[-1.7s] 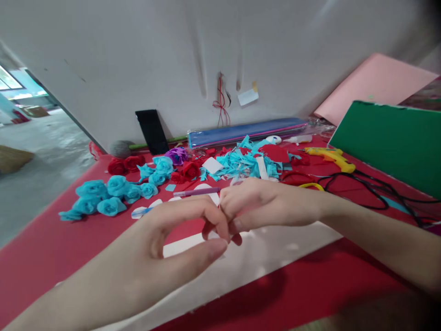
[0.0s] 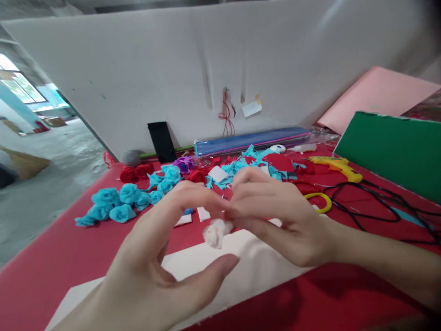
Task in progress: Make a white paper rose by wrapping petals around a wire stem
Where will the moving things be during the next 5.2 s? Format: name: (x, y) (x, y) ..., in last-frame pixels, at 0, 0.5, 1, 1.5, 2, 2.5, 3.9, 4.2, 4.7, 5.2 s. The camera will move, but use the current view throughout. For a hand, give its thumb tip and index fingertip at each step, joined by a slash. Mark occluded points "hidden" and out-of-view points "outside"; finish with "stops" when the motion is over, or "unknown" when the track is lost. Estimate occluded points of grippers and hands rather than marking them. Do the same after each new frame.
white paper rose on a wire stem: (216, 234) (236, 267) (248, 288) (247, 290) (239, 267) (213, 237) (228, 234) (239, 228) (237, 239) (222, 231)
left hand: (220, 248)/(230, 214) (231, 250)/(243, 264) (254, 274)/(246, 268) (233, 267)/(246, 279) (218, 267)/(222, 244) (214, 239)/(225, 214) (223, 226)/(218, 186) (223, 224)/(224, 214) (225, 239)/(240, 225) (224, 229)/(233, 222)
right hand: (238, 217)/(231, 236) (247, 237)/(256, 263) (256, 253)/(257, 281) (255, 250)/(263, 278) (251, 233)/(262, 262) (232, 222)/(233, 251) (227, 217)/(210, 221) (230, 220)/(216, 226) (235, 227)/(222, 232) (227, 218)/(218, 223)

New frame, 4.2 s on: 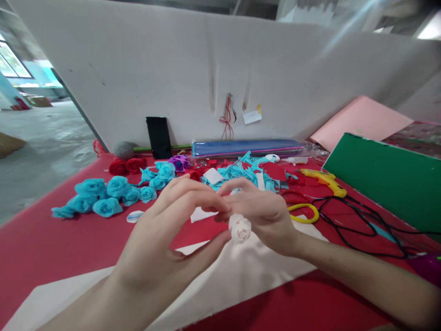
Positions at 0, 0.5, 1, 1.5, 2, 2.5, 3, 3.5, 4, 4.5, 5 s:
white paper rose on a wire stem: (240, 229) (238, 240) (223, 231) (224, 234) (221, 236) (231, 203) (222, 199) (205, 220) (206, 220) (207, 219) (210, 216)
white paper petal: hidden hidden hidden hidden hidden hidden hidden (148, 219) (149, 218) (144, 202) (156, 202)
left hand: (223, 225)/(227, 214) (225, 239)/(244, 226) (224, 229)/(236, 222) (232, 234)/(238, 202) unknown
right hand: (232, 220)/(216, 225) (237, 227)/(221, 233) (229, 219)/(219, 223) (230, 222)/(221, 227) (233, 221)/(223, 220) (236, 199)/(223, 204) (226, 203)/(216, 209) (213, 221)/(205, 225) (213, 221)/(206, 226) (215, 219)/(207, 226) (216, 216)/(209, 221)

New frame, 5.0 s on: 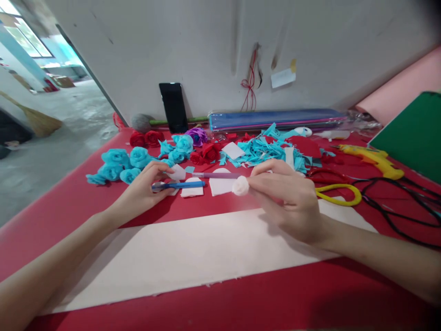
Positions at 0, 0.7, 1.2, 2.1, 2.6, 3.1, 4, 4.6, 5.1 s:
white paper rose on a wire stem: (240, 187) (284, 150) hidden hidden hidden (280, 186) (268, 185) (266, 168) (273, 174)
white paper petal: (176, 172) (210, 139) (302, 171) hidden hidden (265, 191) (265, 164) (279, 151) (282, 149)
left hand: (174, 181)/(176, 169) (187, 146)/(197, 138) unknown
right hand: (248, 187)/(239, 192) (279, 167)/(261, 185) unknown

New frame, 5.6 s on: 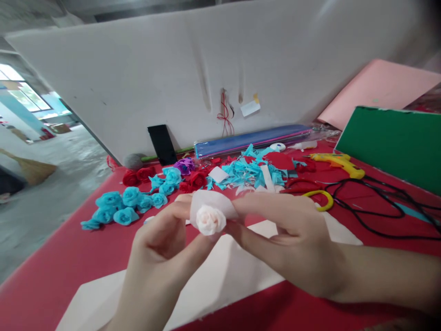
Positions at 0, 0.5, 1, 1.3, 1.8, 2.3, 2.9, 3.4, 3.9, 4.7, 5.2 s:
white paper rose on a wire stem: (210, 221) (208, 216) (209, 211) (207, 219) (211, 208) (210, 210) (207, 220) (204, 222) (197, 220) (206, 215) (200, 227)
white paper petal: (213, 201) (212, 199) (215, 198) (210, 203) (213, 219) (215, 222) (222, 222) (219, 222) (214, 220) (217, 216) (214, 224)
left hand: (222, 219)/(222, 221) (219, 222)/(218, 216) (227, 222)/(225, 202) (219, 230)/(215, 207) (206, 220)/(213, 202) (206, 222)/(209, 196) (207, 240)/(197, 191) (212, 228)/(198, 183) (207, 218)/(190, 190) (210, 224)/(193, 189) (211, 224)/(205, 200)
right hand: (226, 222)/(226, 223) (226, 221)/(224, 237) (227, 219)/(218, 230) (224, 224)/(210, 234) (220, 225)/(215, 236) (217, 239)/(215, 246) (219, 244)/(215, 254) (214, 242)/(216, 253) (211, 257)/(210, 249) (215, 232)/(210, 241) (223, 236)/(213, 240)

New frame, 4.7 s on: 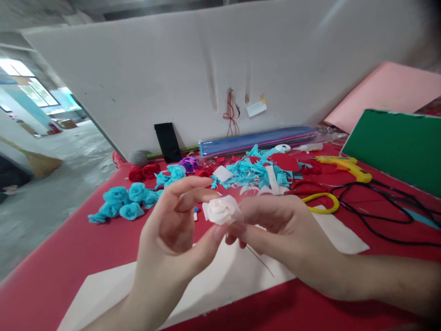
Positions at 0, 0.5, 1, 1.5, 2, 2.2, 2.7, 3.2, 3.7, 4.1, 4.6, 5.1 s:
white paper rose on a wire stem: (220, 210) (212, 222) (217, 225) (221, 221) (221, 210) (222, 211) (223, 214) (218, 217) (220, 213) (222, 214) (219, 222) (217, 223)
white paper petal: (231, 211) (227, 219) (227, 223) hidden hidden hidden hidden hidden hidden hidden hidden hidden
left hand: (224, 219)/(207, 184) (226, 218)/(218, 196) (235, 224)/(234, 214) (227, 220)/(230, 223) (222, 209)/(224, 211) (225, 210)/(223, 211) (227, 211)/(225, 216) (224, 213)/(226, 217) (226, 209)/(224, 213) (228, 206)/(226, 210) (227, 216)/(230, 218) (222, 224)/(233, 229)
right hand: (228, 227)/(223, 235) (235, 231)/(224, 235) (242, 228)/(235, 234) (242, 216)/(239, 219) (232, 219)/(230, 221) (230, 219)/(230, 218) (229, 223)/(233, 226) (229, 219)/(236, 224) (235, 219)/(233, 221) (230, 220)/(232, 224) (235, 224)/(235, 226) (233, 220)/(258, 238)

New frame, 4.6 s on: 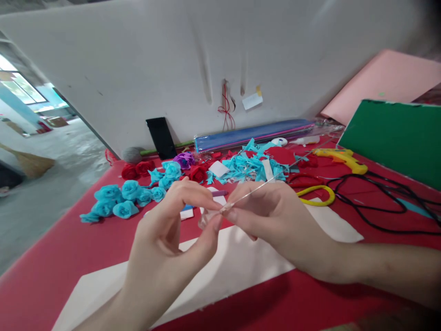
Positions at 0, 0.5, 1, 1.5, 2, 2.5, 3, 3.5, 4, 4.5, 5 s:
white paper rose on a wire stem: (209, 219) (207, 220) (207, 239) (210, 236) (229, 241) (233, 266) (233, 271) (231, 270) (227, 265) (227, 267) (229, 258)
left hand: (218, 212)/(220, 214) (214, 220)/(223, 226) (214, 234)/(219, 254) (210, 237)/(223, 235) (208, 219)/(230, 222) (226, 238)/(227, 253) (229, 240)/(227, 255) (223, 233)/(227, 245) (211, 241)/(224, 246) (211, 270)/(227, 280) (221, 257)/(226, 272)
right hand: (227, 220)/(226, 222) (223, 216)/(250, 234) (224, 223)/(238, 239) (232, 255)/(235, 254) (234, 227)/(230, 229) (244, 231)/(232, 234) (246, 229)/(236, 235) (247, 233)/(237, 239) (240, 235)/(245, 243) (236, 243)/(239, 248) (235, 232)/(240, 242)

